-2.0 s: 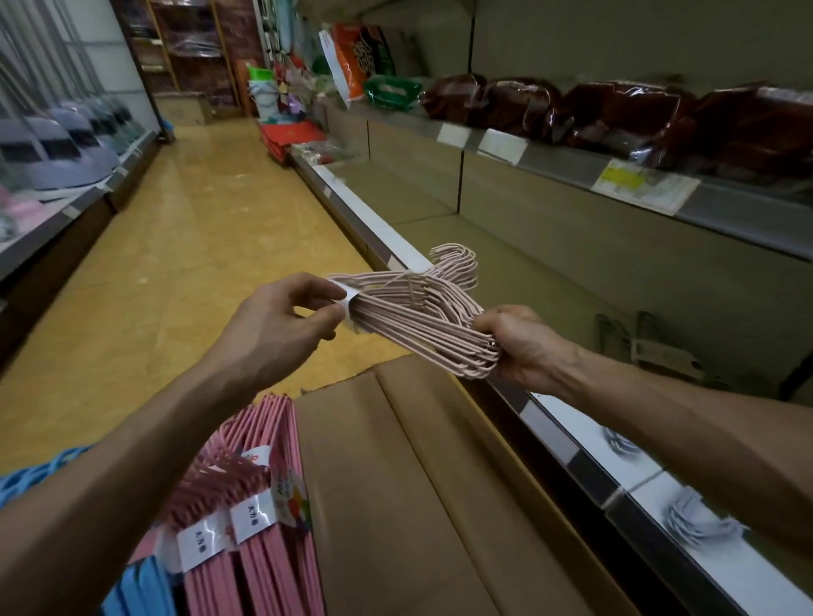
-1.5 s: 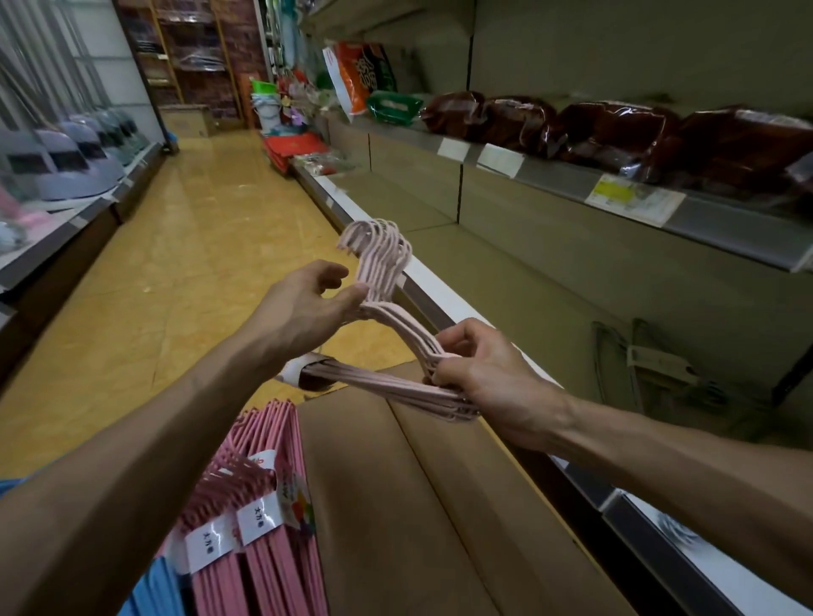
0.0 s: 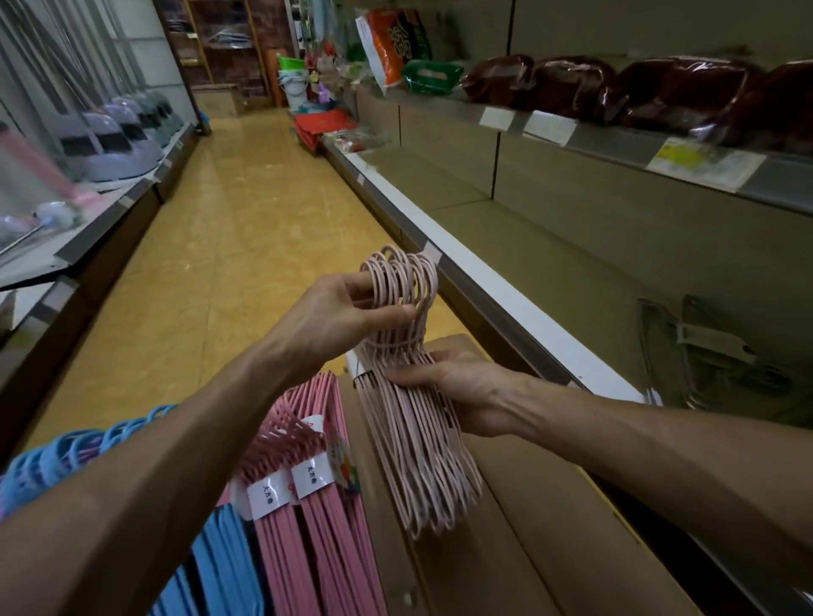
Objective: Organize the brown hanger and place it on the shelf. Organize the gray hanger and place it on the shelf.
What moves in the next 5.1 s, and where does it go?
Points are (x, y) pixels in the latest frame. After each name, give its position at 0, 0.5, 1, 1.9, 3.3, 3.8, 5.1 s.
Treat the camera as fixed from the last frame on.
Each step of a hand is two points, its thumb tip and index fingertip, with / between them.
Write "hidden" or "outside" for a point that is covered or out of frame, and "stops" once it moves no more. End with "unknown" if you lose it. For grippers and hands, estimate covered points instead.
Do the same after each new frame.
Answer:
beige hanger bundle: (404, 394) (391, 455) (370, 472) (381, 487) stops
white hanger bundle with label: (709, 343) (709, 343) (709, 343) (709, 343) (638, 329) (474, 341) (419, 397)
left hand: (412, 311)/(416, 294) (363, 388)/(344, 336) (330, 422)/(322, 374) (512, 289)/(512, 289) (605, 300)/(614, 294) (476, 281)/(479, 273) (407, 331)/(396, 331)
right hand: (387, 382)/(384, 378) (368, 444)/(373, 427) (343, 463)/(347, 451) (568, 414)/(567, 414) (678, 372)/(670, 397) (508, 382)/(511, 372) (422, 431)/(414, 424)

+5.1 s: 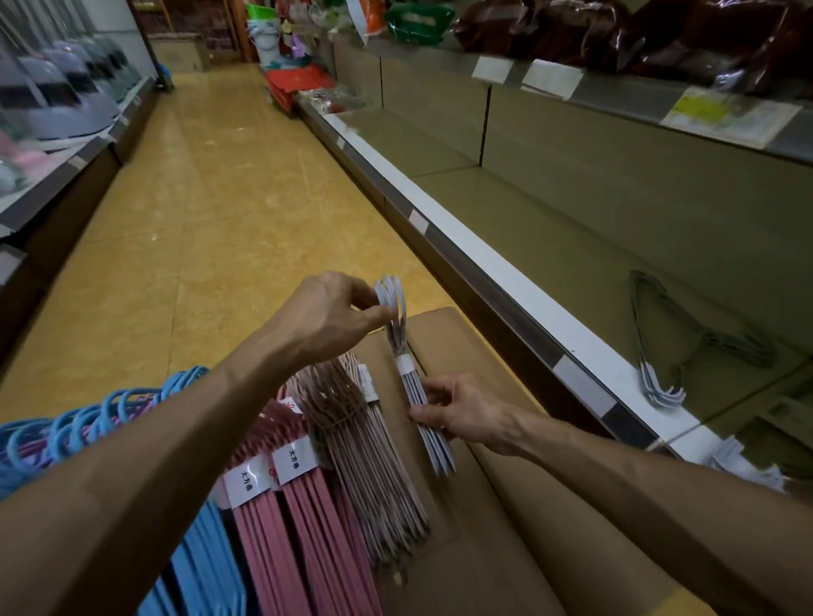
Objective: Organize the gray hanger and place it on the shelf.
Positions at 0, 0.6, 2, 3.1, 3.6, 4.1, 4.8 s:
white hanger bundle with label: (409, 375) (391, 428) (401, 439) stops
white hanger bundle: (686, 340) (686, 340) (675, 345) (548, 327) (478, 337) (476, 348) (425, 407)
left hand: (397, 304)/(384, 304) (373, 380)/(365, 343) (606, 283)/(617, 282) (513, 299)/(514, 264) (458, 304)/(467, 291) (459, 303)/(482, 290) (370, 307)/(384, 294)
right hand: (412, 410)/(404, 402) (395, 458)/(388, 450) (675, 340)/(706, 386) (613, 351)/(611, 351) (548, 342)/(528, 348) (511, 376)/(490, 370) (417, 414)/(420, 403)

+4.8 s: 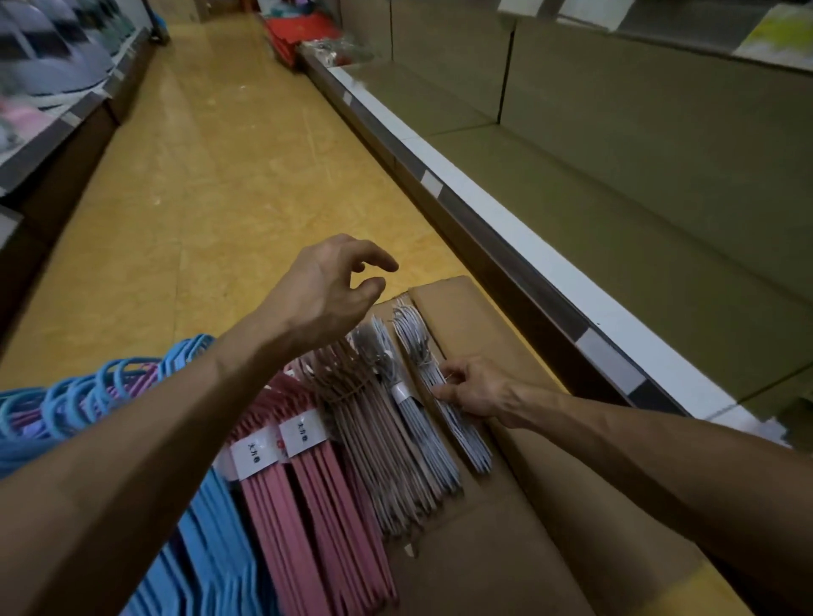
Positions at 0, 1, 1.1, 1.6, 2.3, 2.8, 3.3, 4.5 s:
white hanger bundle: (438, 381) (432, 399) stops
white hanger bundle with label: outside outside outside outside outside (578, 350) (379, 286) (483, 334)
left hand: (383, 273)/(398, 259) (549, 265)/(568, 261) (605, 269)/(624, 264) (784, 370)/(801, 367) (739, 337)/(721, 321) (509, 190)/(517, 218) (250, 138)/(298, 176) (320, 195)/(330, 212)
right hand: (430, 388)/(433, 377) (651, 384)/(635, 388) (725, 383)/(706, 385) outside outside (608, 356)/(581, 329) (477, 280)/(474, 253) (502, 339)/(494, 333)

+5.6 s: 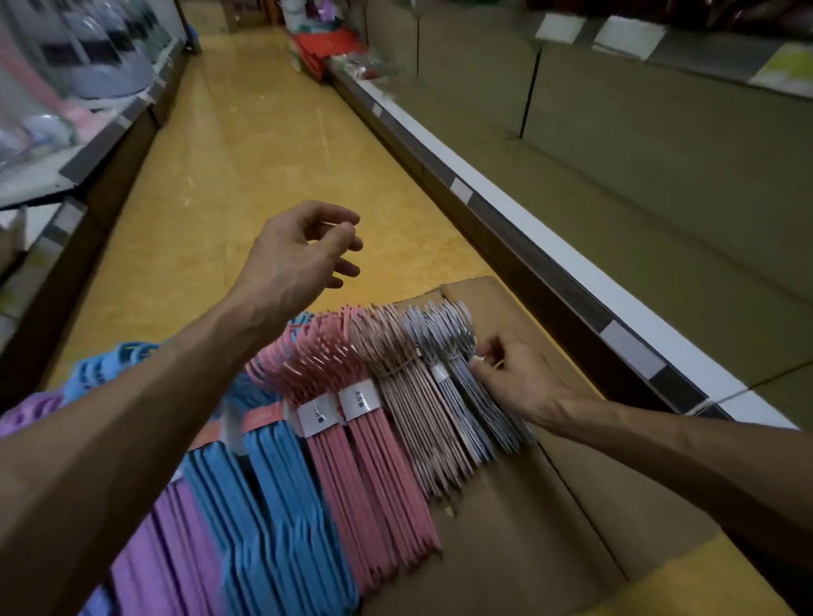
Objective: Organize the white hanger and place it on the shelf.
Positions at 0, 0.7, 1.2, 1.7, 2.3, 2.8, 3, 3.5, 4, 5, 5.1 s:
white hanger bundle with label: (447, 387) (447, 387) (447, 387) (446, 380) (461, 365) (470, 350) (476, 331) (436, 243) (379, 231) hidden hidden
white hanger bundle: (470, 387) (470, 387) (470, 387) (464, 372) (477, 360) (484, 345) (493, 328) (443, 242) (384, 223) hidden hidden
white hanger bundle with label: (485, 381) (476, 364) (476, 364) (482, 358) (493, 349) (496, 338) (505, 320) (452, 236) (392, 208) hidden hidden
left hand: (345, 222)/(358, 217) (323, 220)/(336, 233) (408, 269)/(408, 266) (423, 322)/(434, 295) (471, 304)/(470, 283) (456, 285)/(450, 271) (435, 267)/(431, 256) (369, 206)/(349, 209) (278, 169)/(277, 165) unknown
right hand: (472, 358)/(476, 352) (364, 455)/(363, 451) (473, 392)/(472, 383) (459, 391)/(495, 340) (439, 379)/(502, 338) (461, 366)/(501, 334) (458, 320)/(503, 316) (454, 274)/(459, 233) (426, 249)/(400, 210) unknown

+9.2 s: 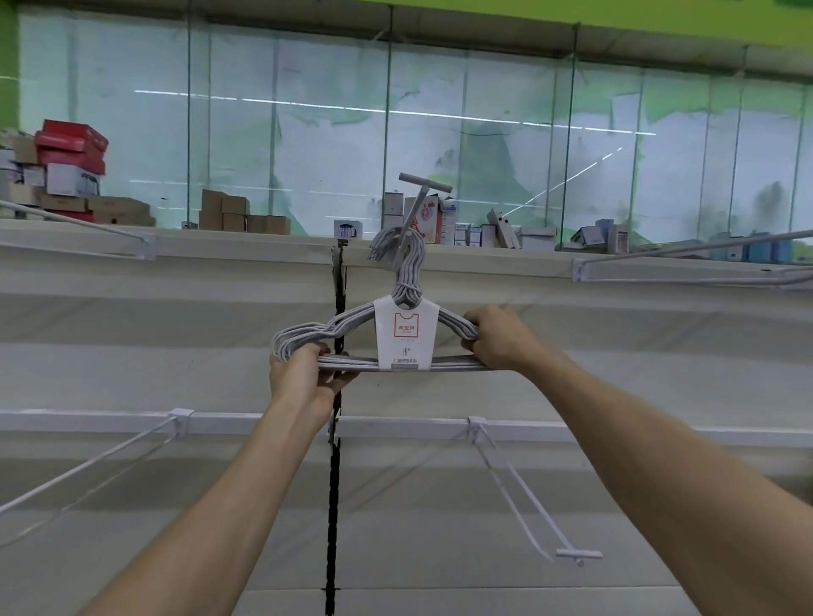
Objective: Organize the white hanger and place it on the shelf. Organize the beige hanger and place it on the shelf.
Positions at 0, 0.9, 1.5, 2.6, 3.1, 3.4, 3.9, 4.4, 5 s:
white hanger bundle with label: (405, 331) (401, 339) (401, 333) (478, 346) hidden hidden hidden hidden hidden
white hanger bundle: (405, 328) (402, 336) (401, 331) (481, 344) hidden hidden hidden hidden hidden
white hanger bundle with label: (405, 325) (404, 333) (401, 328) (483, 342) hidden hidden hidden hidden hidden
left hand: (328, 358)/(322, 343) (340, 347)/(329, 295) (347, 320)/(380, 283) (558, 384)/(573, 364) outside unknown
right hand: (471, 341)/(463, 343) (461, 342)/(460, 301) (452, 338)/(421, 294) (660, 426)/(639, 416) outside unknown

